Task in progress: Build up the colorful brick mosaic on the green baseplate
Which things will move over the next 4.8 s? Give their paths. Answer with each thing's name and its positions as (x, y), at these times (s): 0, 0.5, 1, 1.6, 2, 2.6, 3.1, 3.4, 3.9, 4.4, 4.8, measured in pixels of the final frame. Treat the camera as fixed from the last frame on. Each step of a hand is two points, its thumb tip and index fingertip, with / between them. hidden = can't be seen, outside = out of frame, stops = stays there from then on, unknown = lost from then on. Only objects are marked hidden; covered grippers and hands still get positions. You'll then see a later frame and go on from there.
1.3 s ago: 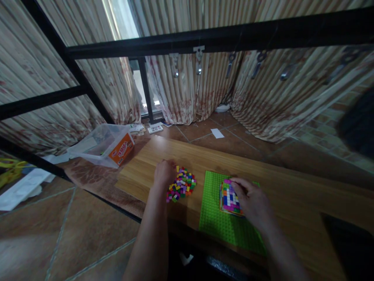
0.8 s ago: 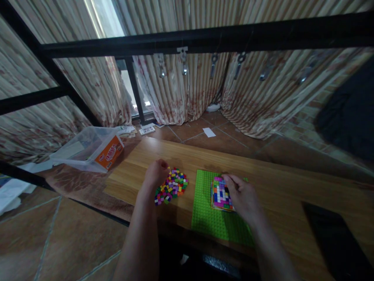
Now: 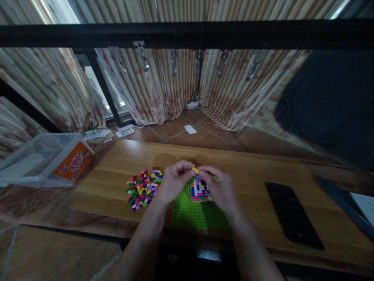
left hand: (196, 172)/(195, 169) (188, 170)/(189, 171) (195, 174)/(196, 175) (195, 173)/(194, 175) (181, 165)/(183, 168) unknown
right hand: (201, 171)/(196, 170) (201, 174)/(196, 176) (199, 174)/(196, 177) (198, 174)/(198, 176) (214, 166)/(212, 167) (215, 168)/(215, 170) (214, 167)/(212, 169) (203, 172)/(198, 167) (199, 173)/(193, 170) (203, 171)/(200, 171) (201, 173)/(198, 172)

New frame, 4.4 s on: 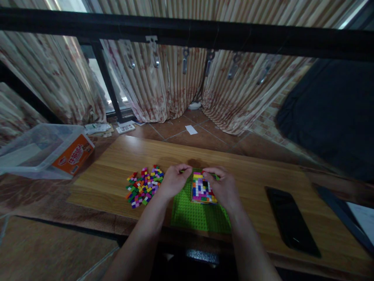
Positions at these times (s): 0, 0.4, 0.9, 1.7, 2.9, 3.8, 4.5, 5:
left hand: (192, 170)/(195, 172) (195, 172)/(198, 176) (195, 173)/(199, 177) (175, 161)/(177, 163) (164, 180)/(170, 182) (166, 185)/(169, 185) (201, 178)/(201, 176) (203, 178)/(201, 176)
right hand: (205, 172)/(202, 172) (203, 173)/(199, 173) (201, 172)/(200, 173) (219, 167)/(216, 168) (198, 181)/(199, 170) (201, 177)/(198, 172) (200, 178)/(199, 173) (205, 177)/(205, 175)

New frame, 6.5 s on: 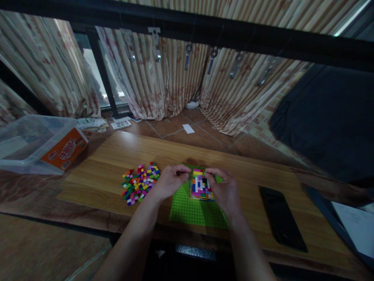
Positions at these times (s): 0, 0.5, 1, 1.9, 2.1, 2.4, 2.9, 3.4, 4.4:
left hand: (188, 176)/(192, 174) (188, 177)/(193, 175) (188, 177)/(193, 176) (188, 177)/(193, 176) (189, 178)/(194, 177) (190, 178)/(195, 177) (190, 178)/(195, 178) (190, 178)/(195, 176) (196, 176)/(196, 168)
right hand: (208, 174)/(204, 172) (205, 172)/(204, 169) (205, 175)/(203, 170) (204, 174)/(203, 170) (202, 175)/(203, 171) (202, 175)/(202, 171) (203, 175)/(201, 171) (204, 174)/(201, 171) (194, 177)/(191, 174)

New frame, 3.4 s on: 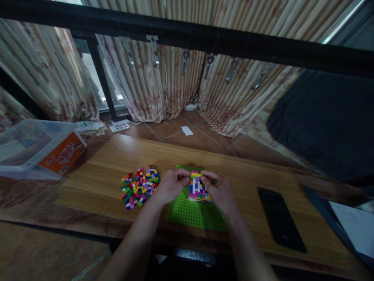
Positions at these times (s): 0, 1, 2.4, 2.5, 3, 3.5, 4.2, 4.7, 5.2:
left hand: (189, 180)/(194, 178) (194, 178)/(195, 170) (188, 179)/(191, 174) (189, 179)/(191, 174) (188, 178)/(191, 174) (189, 175)/(192, 171) (197, 177)/(203, 172) (199, 177)/(204, 170) (197, 177)/(204, 168)
right hand: (202, 177)/(200, 173) (193, 180)/(190, 176) (203, 178)/(199, 179) (203, 178)/(199, 179) (203, 177)/(200, 180) (203, 177)/(199, 180) (208, 175)/(203, 174) (207, 174)/(205, 169) (202, 175)/(201, 169)

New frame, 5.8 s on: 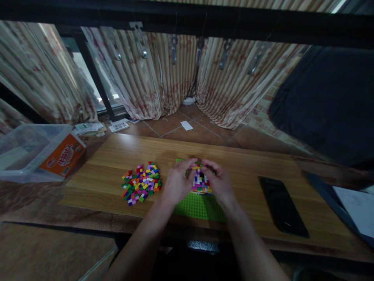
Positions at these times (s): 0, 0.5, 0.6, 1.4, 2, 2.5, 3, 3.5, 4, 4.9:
left hand: (192, 169)/(197, 159) (142, 163)/(144, 160) (145, 163)/(147, 164) (150, 164)/(155, 166) (191, 167)/(193, 168) (193, 170)/(198, 170) (197, 169)/(196, 169) (191, 170)/(196, 172) stops
right hand: (202, 167)/(201, 162) (209, 163)/(208, 162) (208, 163)/(208, 162) (207, 164)/(207, 163) (210, 162)/(207, 161) (207, 164)/(204, 161) (197, 169)/(193, 168) (199, 170)/(194, 170) (202, 167)/(201, 162) (199, 168)/(198, 164)

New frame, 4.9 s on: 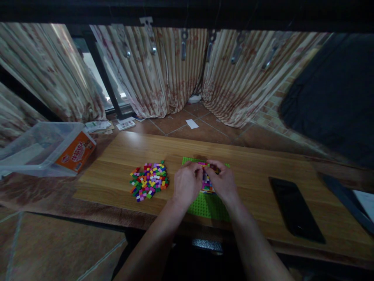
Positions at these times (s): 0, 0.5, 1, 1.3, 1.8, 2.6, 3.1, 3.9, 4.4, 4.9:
left hand: (200, 170)/(205, 173) (155, 162)/(158, 164) (162, 160)/(163, 162) (163, 164)/(165, 164) (193, 166)/(196, 165) (200, 170)/(200, 163) (198, 170)/(200, 160) (198, 169)/(201, 160) (162, 164)/(167, 161) (152, 165)/(159, 164)
right hand: (206, 166)/(205, 162) (211, 165)/(209, 162) (210, 165)/(209, 162) (210, 165)/(208, 163) (212, 164)/(208, 162) (208, 165)/(207, 162) (204, 165)/(204, 162) (205, 165)/(203, 163) (203, 167)/(204, 164) (199, 169)/(199, 164)

